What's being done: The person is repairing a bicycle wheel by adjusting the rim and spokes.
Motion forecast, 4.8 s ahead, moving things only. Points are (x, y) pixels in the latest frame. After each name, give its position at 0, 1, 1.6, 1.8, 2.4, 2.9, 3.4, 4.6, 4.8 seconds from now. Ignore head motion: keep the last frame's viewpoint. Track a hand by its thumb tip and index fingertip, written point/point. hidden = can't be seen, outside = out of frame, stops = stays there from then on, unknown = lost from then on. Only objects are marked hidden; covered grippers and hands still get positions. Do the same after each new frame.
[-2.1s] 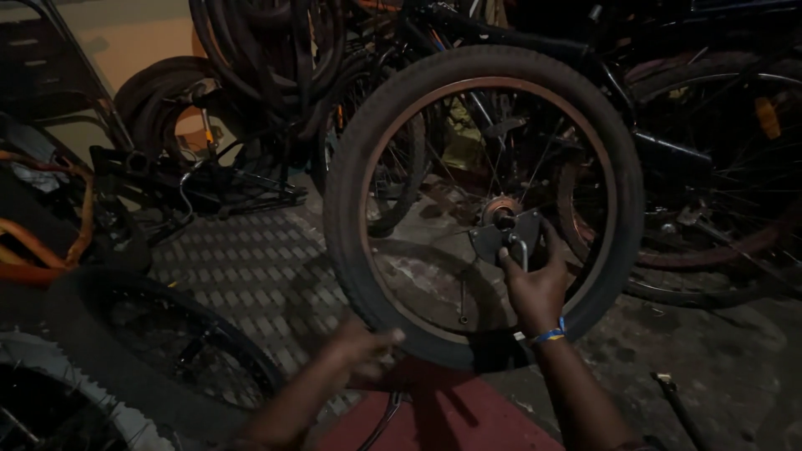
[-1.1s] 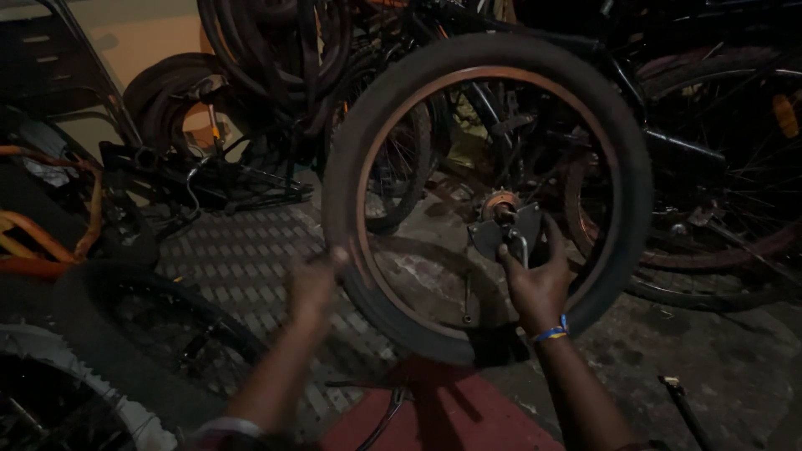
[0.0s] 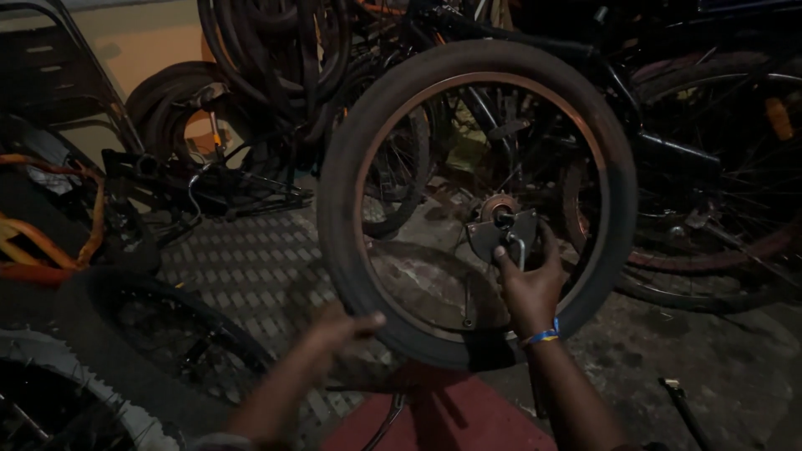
small bicycle wheel with black tire: (479, 205) (486, 207) (491, 205) (490, 207) (480, 211) (457, 220) (448, 244) (460, 274) (460, 276)
long-handled freewheel remover tool: (505, 238) (514, 243) (517, 239) (517, 240) (512, 243) (499, 248) (494, 260) (498, 301) (500, 298)
rusty freewheel sprocket: (500, 209) (510, 212) (515, 209) (514, 210) (508, 212) (497, 219) (489, 238) hidden hidden
left hand: (381, 312)/(357, 300) (378, 307)/(344, 282) (395, 313)/(365, 292) (369, 277)/(335, 264) (395, 314)/(358, 283) (356, 250)/(322, 239) (381, 298)/(343, 258) (413, 269)/(358, 219) (422, 325)/(379, 263)
right hand: (496, 249)/(543, 220) (508, 250)/(549, 225) (510, 246)/(554, 223) (513, 248)/(555, 225) (511, 249)/(550, 222) (500, 252)/(537, 221) (495, 265)/(513, 248) (504, 301)/(491, 310) (506, 298)/(494, 308)

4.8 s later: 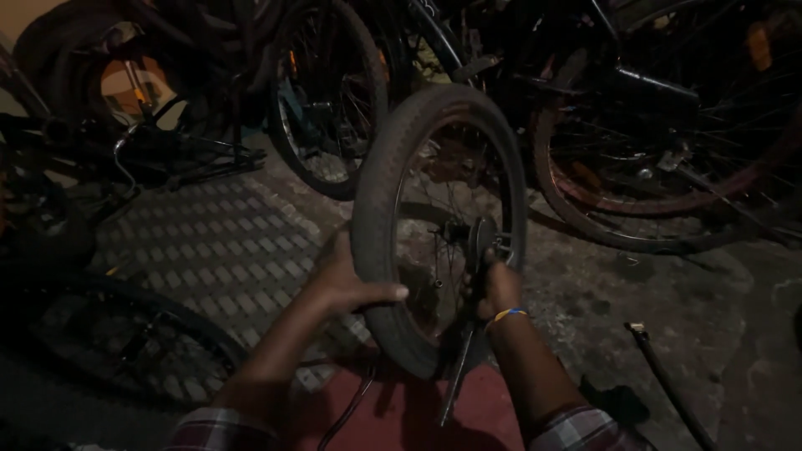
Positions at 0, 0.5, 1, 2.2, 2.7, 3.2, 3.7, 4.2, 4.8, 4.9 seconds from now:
small bicycle wheel with black tire: (440, 231) (435, 239) (436, 236) (453, 238) (445, 244) (469, 255) (482, 298) (481, 302) (474, 295) (470, 300)
long-handled freewheel remover tool: (481, 251) (480, 253) (482, 254) (497, 252) (485, 255) (487, 256) (488, 293) (492, 296) (488, 285) (483, 280)
rusty freewheel sprocket: hidden hidden hidden hidden hidden (480, 237) (487, 276) (486, 279) (478, 270) (473, 262)
left hand: (403, 285)/(352, 223) (399, 249)/(340, 190) (385, 214)/(329, 179) (404, 232)/(339, 180) (369, 275)/(325, 222) (394, 291)/(364, 251) outside/(497, 446) (456, 385)/(463, 382) (489, 424)/(498, 396) (516, 428)/(524, 382)
right hand: (488, 249)/(475, 261) (487, 251)/(476, 260) (489, 251)/(477, 264) (501, 251)/(495, 258) (486, 256)/(491, 257) (479, 270)/(512, 243) (489, 303)/(516, 283) (492, 308)/(517, 282) (492, 300)/(511, 267) (488, 291)/(509, 255)

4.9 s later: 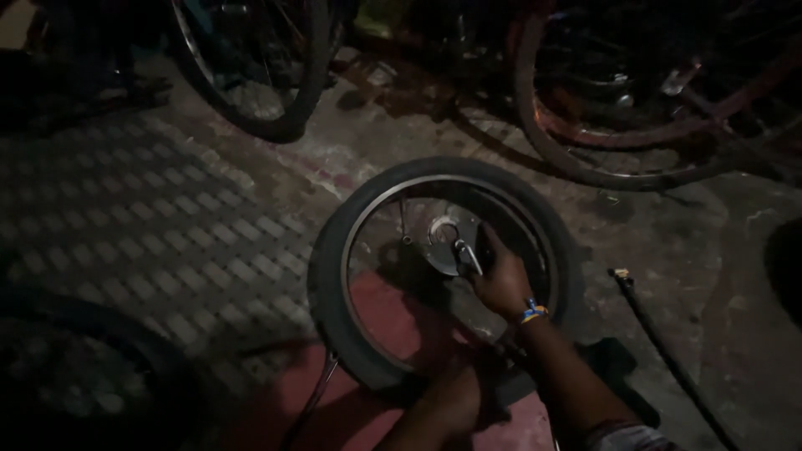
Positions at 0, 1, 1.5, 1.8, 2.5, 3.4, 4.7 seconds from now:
small bicycle wheel with black tire: (445, 282) outside stops
long-handled freewheel remover tool: (457, 254) (500, 193) (520, 182) (532, 216) (439, 178) (386, 217) (394, 228)
rusty freewheel sprocket: (445, 233) (548, 114) (587, 126) (602, 159) (427, 69) (367, 123) (373, 108)
left hand: (503, 421)/(509, 368) (605, 401)/(428, 102) (531, 298)/(453, 5) (525, 268)/(439, 62) (502, 195)/(444, 116) (288, 122)/(399, 139) (292, 140)/(398, 89)
right hand: (465, 267)/(488, 222) (556, 166)/(544, 138) (583, 167)/(555, 158) outside/(599, 101) (552, 148)/(509, 162) (434, 193)/(475, 202) (479, 156)/(498, 141)

